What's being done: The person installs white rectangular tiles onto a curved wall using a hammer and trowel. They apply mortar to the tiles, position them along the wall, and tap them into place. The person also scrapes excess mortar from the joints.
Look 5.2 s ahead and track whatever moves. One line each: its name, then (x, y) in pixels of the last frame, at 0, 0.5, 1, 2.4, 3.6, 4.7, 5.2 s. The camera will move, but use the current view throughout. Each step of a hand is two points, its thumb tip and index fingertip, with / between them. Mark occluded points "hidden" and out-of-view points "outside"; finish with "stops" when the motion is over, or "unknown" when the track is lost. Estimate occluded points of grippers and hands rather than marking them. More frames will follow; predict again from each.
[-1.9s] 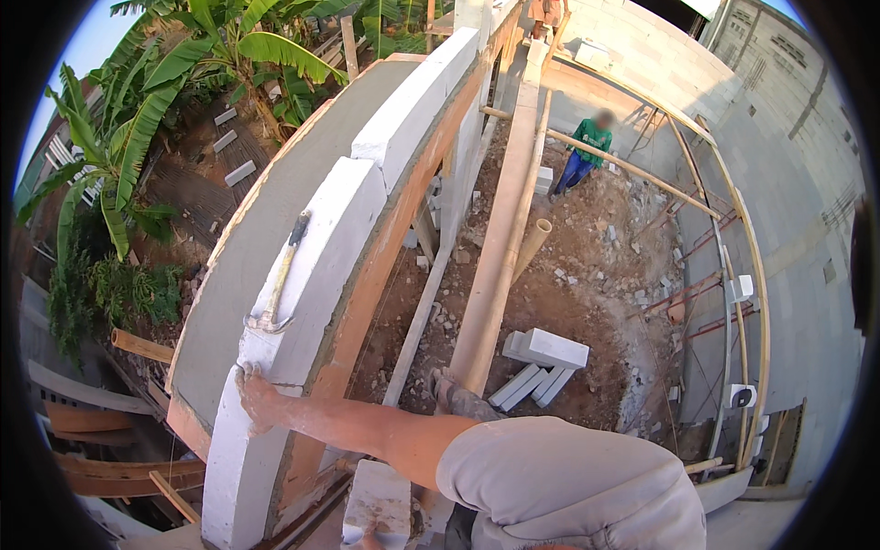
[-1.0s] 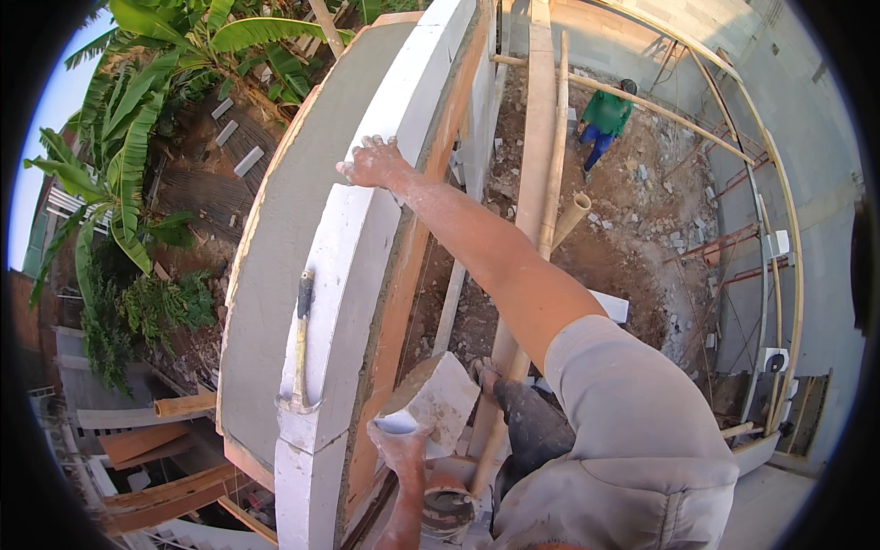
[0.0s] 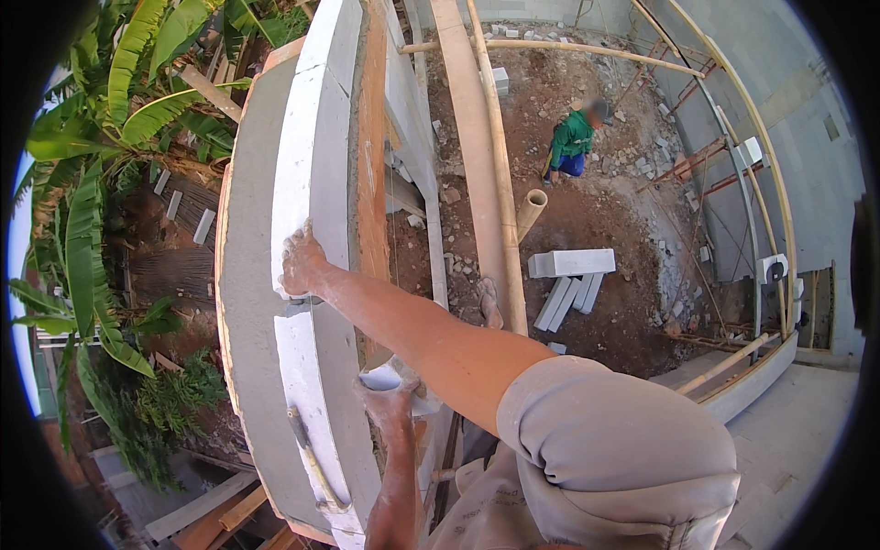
small white cut block: (399, 379) (422, 248) (403, 206) (398, 241) (402, 175) outside outside
claw hammer with yellow handle: (314, 463) (314, 463) (314, 463) (314, 463) (374, 58) (567, 55) (569, 40)
left hand: (413, 376)/(360, 376) (415, 274)/(362, 285) (398, 217)/(351, 233) (401, 225)/(380, 275) (408, 181)/(364, 206) outside outside
right hand: (282, 280)/(288, 255) (303, 291)/(302, 279) (292, 296)/(303, 287) (277, 345)/(277, 340) (397, 72)/(417, 76) (581, 61)/(595, 69) (578, 45)/(595, 52)

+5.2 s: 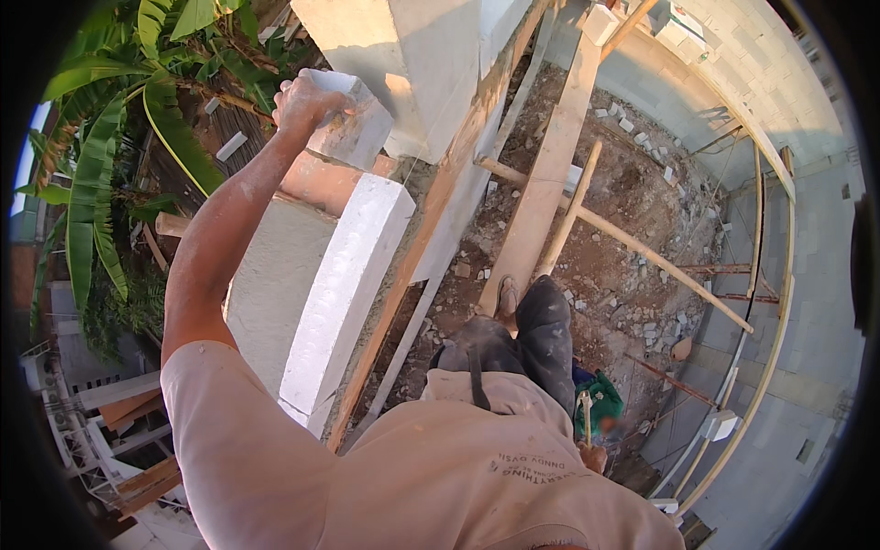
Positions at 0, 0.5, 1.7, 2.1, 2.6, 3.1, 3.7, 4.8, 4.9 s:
small white cut block: (348, 121) (371, 127) (389, 147) (390, 148) (398, 151) stops
claw hammer with yellow handle: (587, 419) (586, 390) hidden (596, 342) (595, 323) (589, 315) (480, 156) (417, 122) (424, 109)
left hand: (347, 109)/(311, 82) (368, 113)/(337, 87) (383, 136)/(356, 114) (387, 139)/(359, 114) (399, 148)/(366, 120) (406, 150)/(370, 117) (370, 155)/(359, 158) (388, 166)/(364, 160) (392, 168)/(368, 160)
right hand: (578, 445)/(586, 452) (588, 414)/(595, 422) (582, 389)/(589, 395) (598, 364)/(601, 377) (600, 345)/(606, 358) (595, 337)/(601, 348) (504, 187)/(512, 189) (442, 144)/(456, 146) (443, 141)/(458, 149)

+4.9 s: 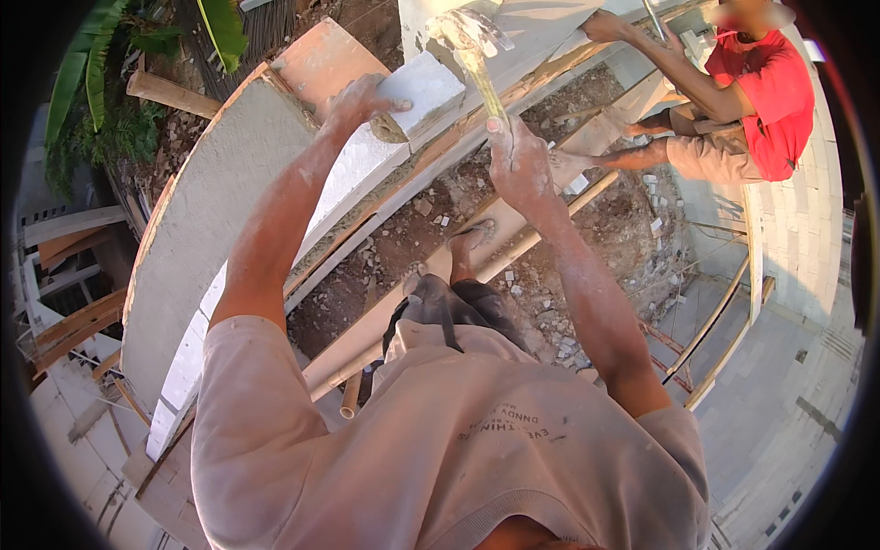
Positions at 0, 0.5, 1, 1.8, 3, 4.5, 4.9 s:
claw hammer with yellow handle: (488, 91) (489, 108) (475, 118) (432, 139) (458, 185) (474, 158) (469, 159)
left hand: (408, 112)/(385, 88) (412, 113)/(388, 85) (409, 113)/(387, 87) (397, 106)/(394, 83) (404, 128)/(423, 98) (421, 130)/(416, 74) (426, 124)/(415, 75)
right hand: (483, 126)/(493, 137) (487, 140)/(493, 153) (479, 150)/(486, 166) (440, 168)/(448, 183) (456, 200)/(435, 221) (458, 174)/(454, 190) (454, 171)/(439, 190)

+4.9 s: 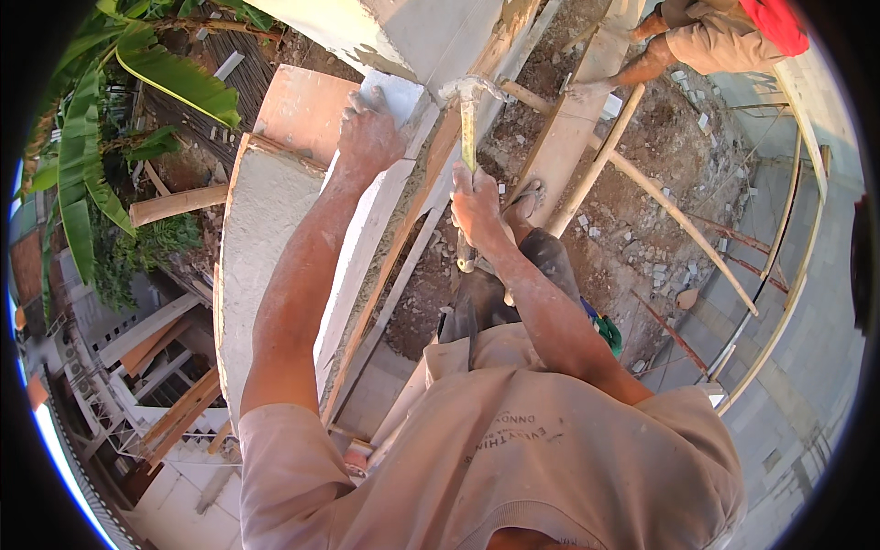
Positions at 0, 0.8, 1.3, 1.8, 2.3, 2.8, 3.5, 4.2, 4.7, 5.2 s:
claw hammer with yellow handle: (467, 144) (523, 199) (529, 210) (462, 114) (416, 107) (293, 107) (332, 73) (425, 127) (417, 131) (424, 138)
left hand: (408, 129)/(370, 88) (386, 128)/(374, 93) (386, 138)/(362, 92) (388, 135)/(363, 88) (386, 128)/(360, 87) (375, 120)/(354, 128) (348, 126)/(352, 131) (342, 118)/(344, 123) (354, 120)/(351, 128) (359, 116)/(349, 131)
right hand: (455, 164)/(453, 188) (525, 219)/(525, 236) (526, 225)/(524, 244) (462, 154)/(474, 153) (428, 144)/(445, 138) (293, 91)/(297, 85) (348, 78)/(342, 61) (456, 142)/(466, 125) (436, 178)/(448, 160) (426, 168)/(443, 164)

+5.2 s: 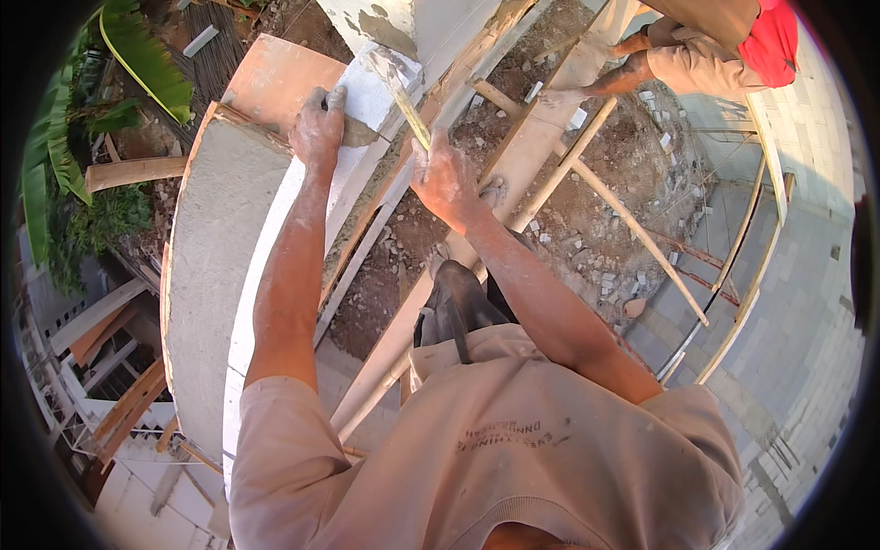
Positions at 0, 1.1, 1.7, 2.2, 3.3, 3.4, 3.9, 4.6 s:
claw hammer with yellow handle: (411, 114) (426, 95) (394, 115) (397, 105) (408, 77) (326, 58) (342, 49) (423, 94)
left hand: (342, 88)/(327, 104) (325, 92)/(327, 93) (336, 91)/(332, 106) (335, 88)/(326, 104) (341, 93)/(334, 105) (338, 95)/(332, 105) (346, 84)/(336, 84) (350, 82)/(339, 84)
right hand: (409, 146)/(426, 144) (423, 130)/(441, 132) (403, 156)/(422, 157) (411, 139)/(430, 145) (422, 102)/(439, 105) (353, 66)/(357, 53) (330, 64)/(340, 59) (438, 125)/(453, 114)

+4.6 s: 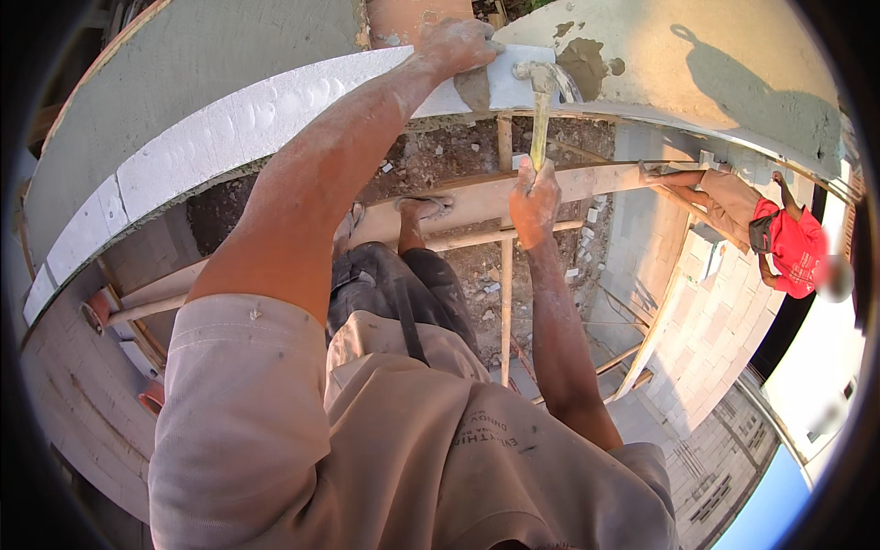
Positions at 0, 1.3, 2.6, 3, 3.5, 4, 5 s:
claw hammer with yellow handle: (540, 126) (526, 233) (155, 161) (140, 156) (166, 125) (151, 125) (41, 258)
left hand: (501, 50)/(486, 38) outside (259, 350)/(240, 344) (380, 409)/(373, 426) (214, 378)/(215, 381) (300, 384)/(301, 381) (256, 413)/(263, 409)
right hand: (528, 158)/(538, 160) (509, 254)/(507, 264) (169, 167)/(167, 143) (155, 157)/(149, 131) (178, 137)/(176, 108) (162, 135)/(164, 115) (45, 259)/(42, 248)

